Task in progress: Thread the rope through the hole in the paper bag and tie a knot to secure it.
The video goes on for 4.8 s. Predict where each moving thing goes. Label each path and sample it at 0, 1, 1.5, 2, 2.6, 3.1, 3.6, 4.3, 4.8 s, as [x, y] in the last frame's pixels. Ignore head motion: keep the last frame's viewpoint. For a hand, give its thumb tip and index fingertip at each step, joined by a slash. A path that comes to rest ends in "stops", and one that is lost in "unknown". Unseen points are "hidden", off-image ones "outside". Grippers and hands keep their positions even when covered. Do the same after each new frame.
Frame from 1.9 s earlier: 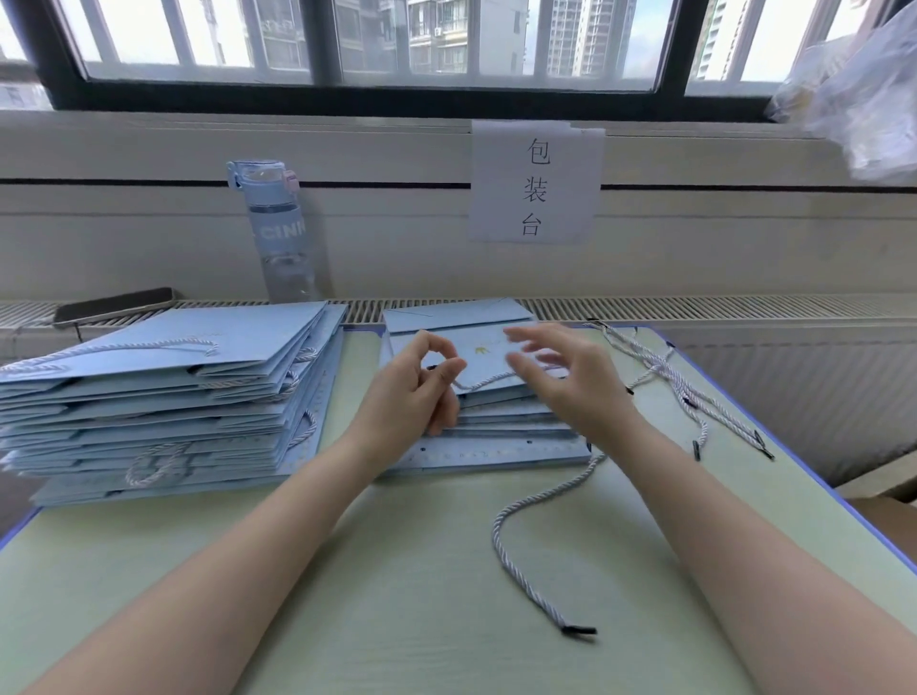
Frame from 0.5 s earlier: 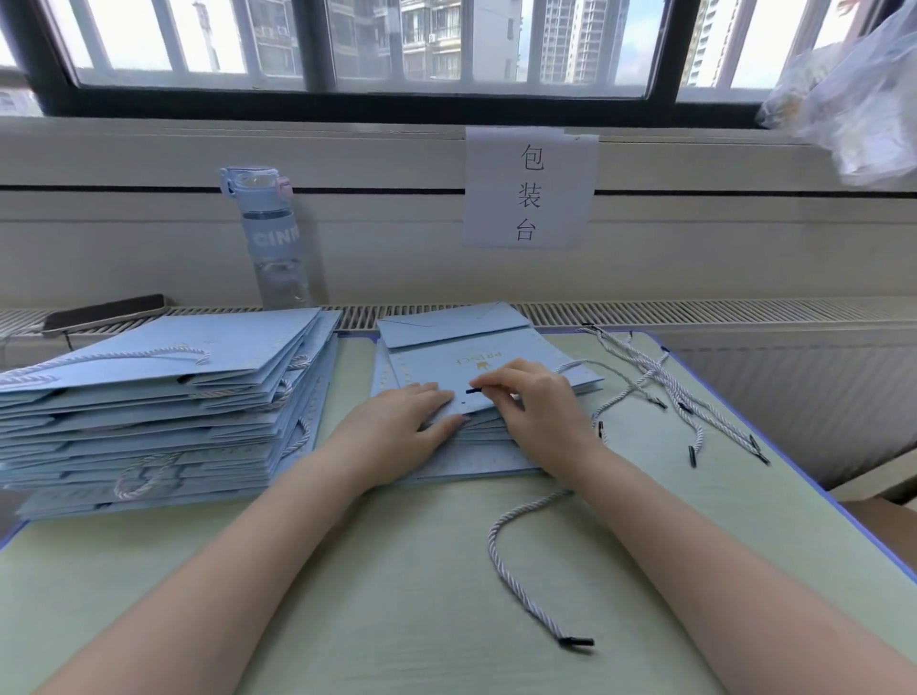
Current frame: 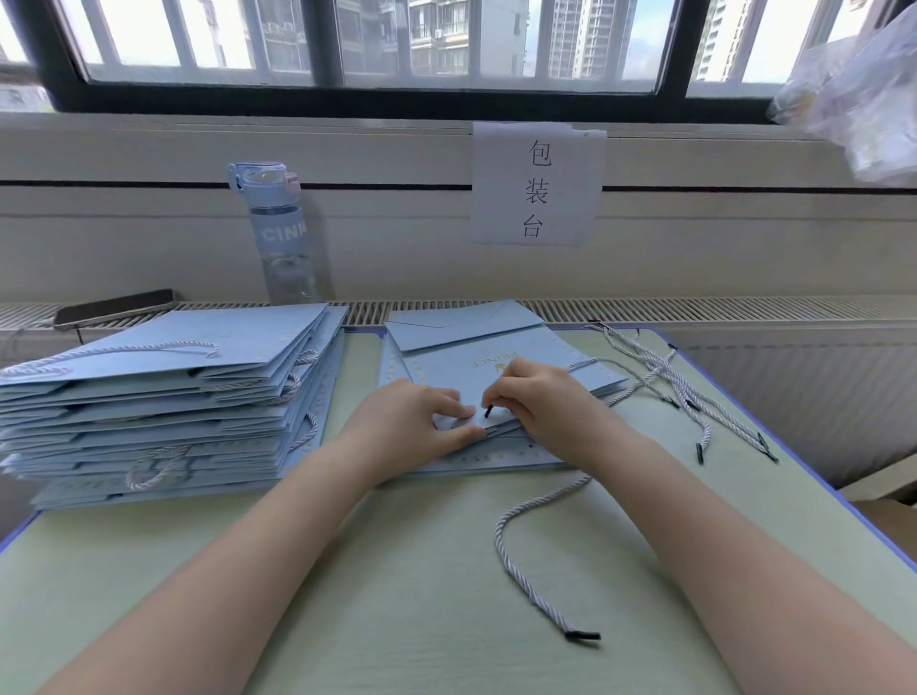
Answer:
light blue paper bag: [487, 361] [476, 351] [479, 350] [475, 341] [476, 342] [474, 338] [478, 355] [481, 351] [483, 349]
twisted white rope with black tips: [590, 361] [588, 366] [588, 368] [564, 356] [540, 349] [542, 352] [561, 365] [534, 360] [567, 339]
left hand: [483, 426]/[476, 409] [467, 383]/[471, 390] [461, 386]/[465, 389] [441, 352]/[436, 374] [448, 350]/[439, 373] [442, 365]/[453, 362] [462, 383]/[452, 379] [427, 369]/[431, 363] [418, 368]/[426, 360]
right hand: [502, 398]/[486, 403] [497, 375]/[478, 376] [503, 386]/[475, 384] [477, 383]/[475, 376] [472, 383]/[471, 379] [502, 355]/[504, 371] [498, 390]/[482, 388] [543, 352]/[539, 353] [590, 332]/[585, 327]

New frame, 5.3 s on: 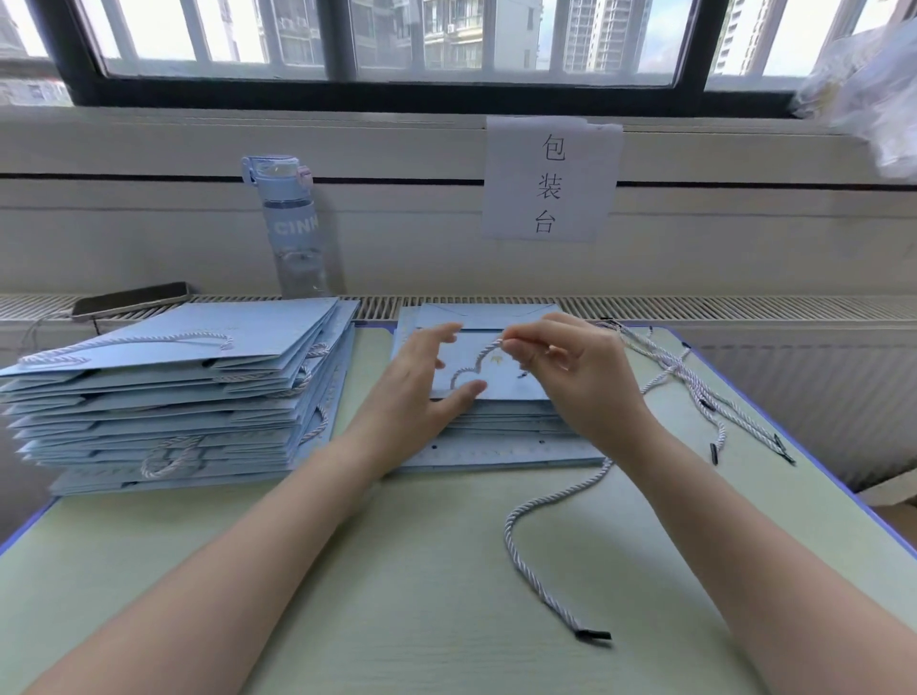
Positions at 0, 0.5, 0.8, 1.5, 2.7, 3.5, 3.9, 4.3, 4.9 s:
light blue paper bag: [487, 353] [487, 353] [487, 353] [447, 360] [453, 358] [450, 343] [450, 349] [448, 345] [468, 329]
twisted white rope with black tips: [497, 344] [458, 336] [446, 330] [471, 367] [448, 382] [498, 384] [493, 375] [488, 376] [500, 367]
left hand: [484, 379]/[466, 329] [404, 320]/[423, 347] [389, 313]/[409, 326] [482, 419]/[476, 392] [486, 416]/[487, 420] [483, 368]/[484, 364] [488, 376]/[492, 369] [483, 381]/[487, 373] [475, 368]/[470, 361]
right hand: [505, 340]/[497, 334] [551, 349]/[545, 339] [566, 358]/[547, 353] [527, 365]/[521, 371] [507, 397]/[509, 403] [514, 358]/[507, 368] [511, 355]/[505, 368] [508, 355]/[503, 367] [532, 349]/[523, 353]

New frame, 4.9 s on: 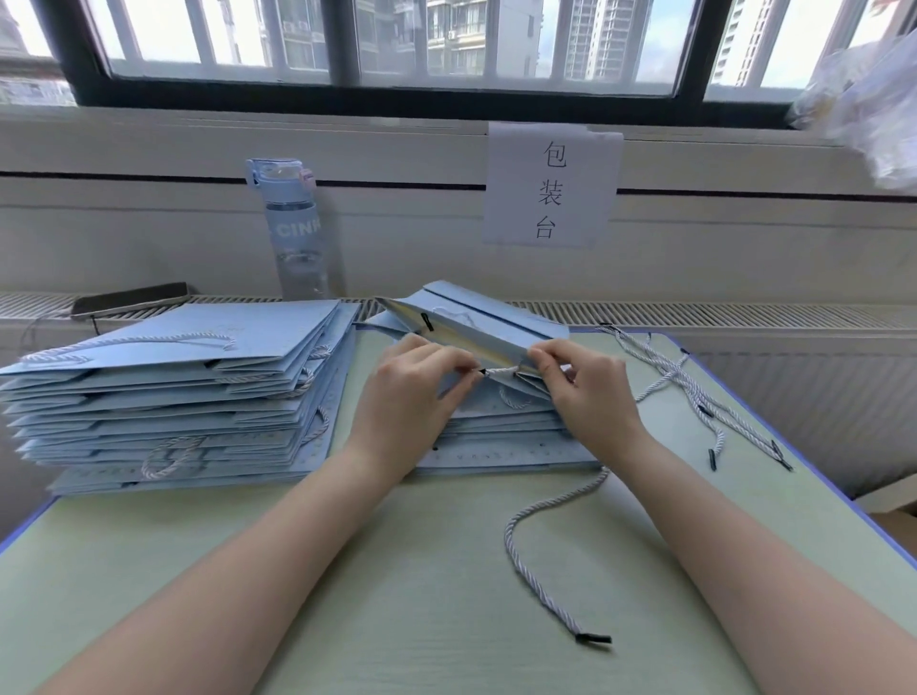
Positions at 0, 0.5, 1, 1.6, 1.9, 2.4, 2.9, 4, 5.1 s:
light blue paper bag: [470, 332] [466, 354] [476, 358] [477, 360] [476, 358] [480, 306] [521, 292] [474, 346] [203, 328]
twisted white rope with black tips: [502, 371] [462, 364] [545, 340] [556, 345] [537, 315] [466, 310] [559, 305] [473, 422] hidden
left hand: [477, 372]/[471, 364] [458, 392]/[463, 395] [481, 390]/[478, 394] [506, 428]/[491, 398] [488, 402]/[489, 391] [485, 359]/[483, 341] [505, 392]/[509, 367] [435, 383]/[456, 356] [96, 428]/[130, 374]
right hand: [533, 353]/[524, 358] [492, 399]/[482, 373] [561, 339]/[552, 354] [569, 336]/[568, 351] [589, 316]/[582, 323] [483, 344]/[494, 311] [611, 292]/[600, 267] [484, 376]/[481, 365] [179, 402]/[174, 403]

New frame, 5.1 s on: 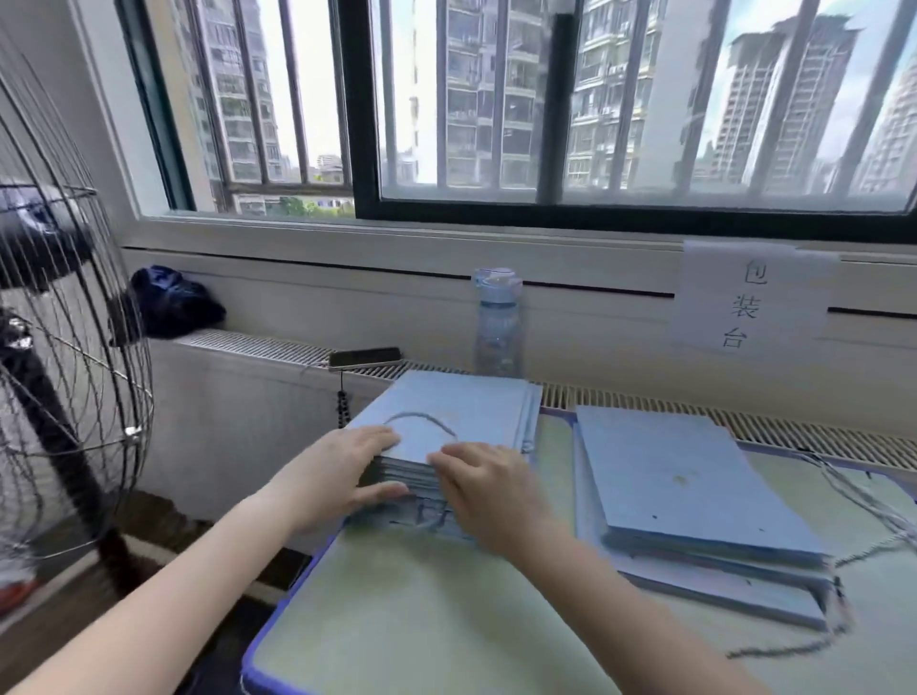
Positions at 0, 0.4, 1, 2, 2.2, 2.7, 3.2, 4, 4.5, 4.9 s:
light blue paper bag: [681, 476] [681, 476] [681, 476] [688, 486] [694, 489] [694, 488] [694, 488] [694, 488] [701, 486] [703, 487]
twisted white rope with black tips: hidden hidden hidden [846, 559] [847, 564] [788, 482] [758, 499] [820, 567] [823, 564] [820, 550]
left hand: [409, 488]/[399, 438] [468, 464]/[455, 427] [688, 532]/[654, 469] [652, 540]/[643, 506] [658, 536]/[648, 507] [676, 523]/[666, 488] [669, 500]/[677, 498] [679, 522]/[655, 485] [678, 543]/[654, 505] [680, 534]/[667, 518]
right hand: [445, 473]/[436, 471] [513, 469]/[494, 440] [674, 539]/[661, 503] [873, 552]/[804, 520] [881, 566]/[825, 545] [808, 476]/[770, 468] [770, 483]/[749, 472] [693, 507]/[680, 497] [699, 522]/[679, 522] [692, 518]/[676, 505]

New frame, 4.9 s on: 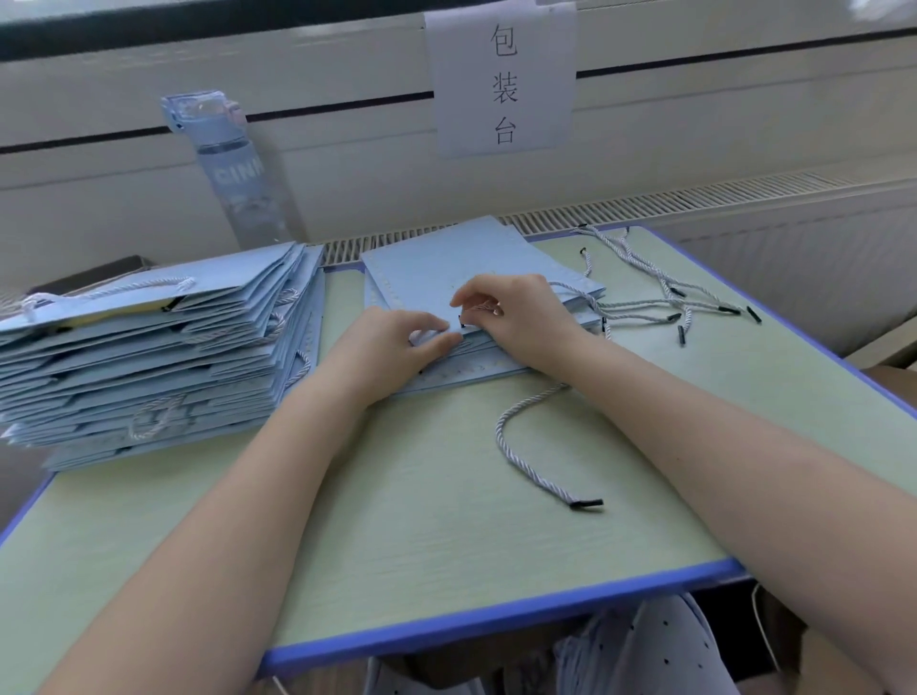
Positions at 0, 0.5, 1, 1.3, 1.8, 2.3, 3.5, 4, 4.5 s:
twisted white rope with black tips: [573, 291] [576, 280] [533, 240] [546, 228] [549, 245] [560, 293] [512, 244] [420, 257] [426, 300]
left hand: [457, 327]/[450, 320] [454, 306]/[449, 315] [410, 275]/[398, 294] [410, 270]/[403, 295] [430, 281]/[420, 298] [455, 304]/[439, 295] [375, 284]/[376, 273] [351, 253]/[383, 256] [331, 296]/[339, 243]
right hand: [469, 310]/[453, 303] [469, 275]/[454, 308] [496, 223]/[488, 245] [450, 292]/[450, 284] [459, 301]/[460, 303] [471, 291]/[453, 284] [536, 236]/[535, 232] [493, 253]/[488, 248] [513, 273]/[513, 274]

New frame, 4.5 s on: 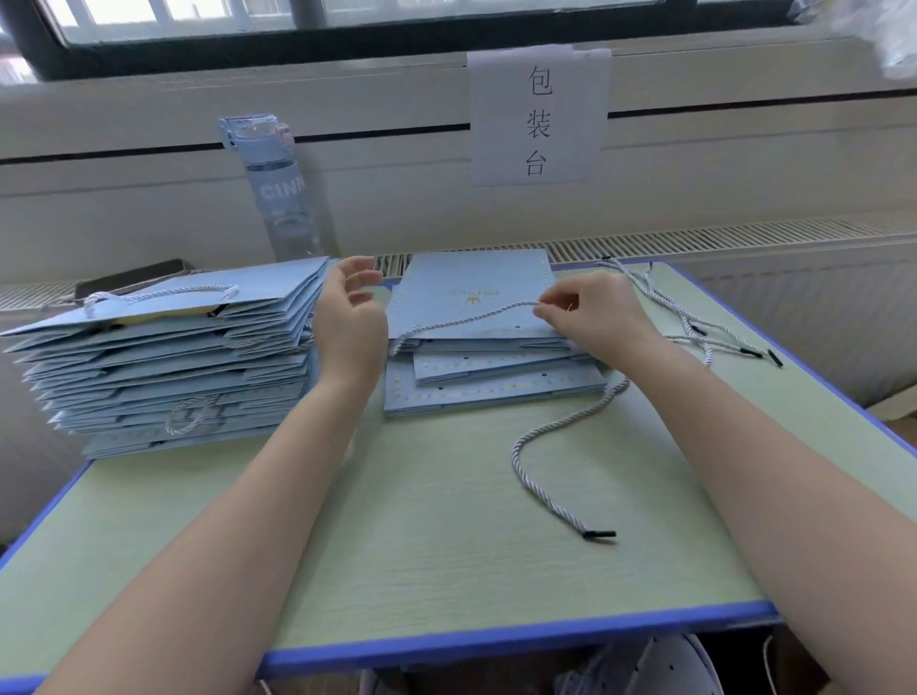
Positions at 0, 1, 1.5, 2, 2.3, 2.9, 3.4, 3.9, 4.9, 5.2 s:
light blue paper bag: [477, 297] [478, 297] [473, 308] [469, 304] [466, 298] [459, 282] [457, 288] [456, 283] [477, 295] [471, 293]
twisted white rope with black tips: [451, 321] [461, 317] [472, 335] [486, 333] [481, 311] [368, 281] [419, 289] [427, 284] [498, 266] [507, 268]
left hand: [362, 312]/[374, 263] [434, 334]/[452, 327] [492, 368]/[481, 333] [489, 341]/[466, 351] [470, 318]/[455, 337] [483, 313]/[501, 301] [475, 314]/[476, 308] [466, 317]/[466, 310] [493, 349]/[487, 321] [475, 317]/[482, 316]
right hand: [537, 301]/[537, 303] [533, 306]/[529, 302] [511, 339]/[512, 340] [512, 332]/[509, 339] [511, 316]/[508, 322] [498, 292]/[501, 313] [487, 294]/[488, 315] [509, 275]/[499, 272] [557, 258]/[541, 248] [572, 261]/[563, 250]

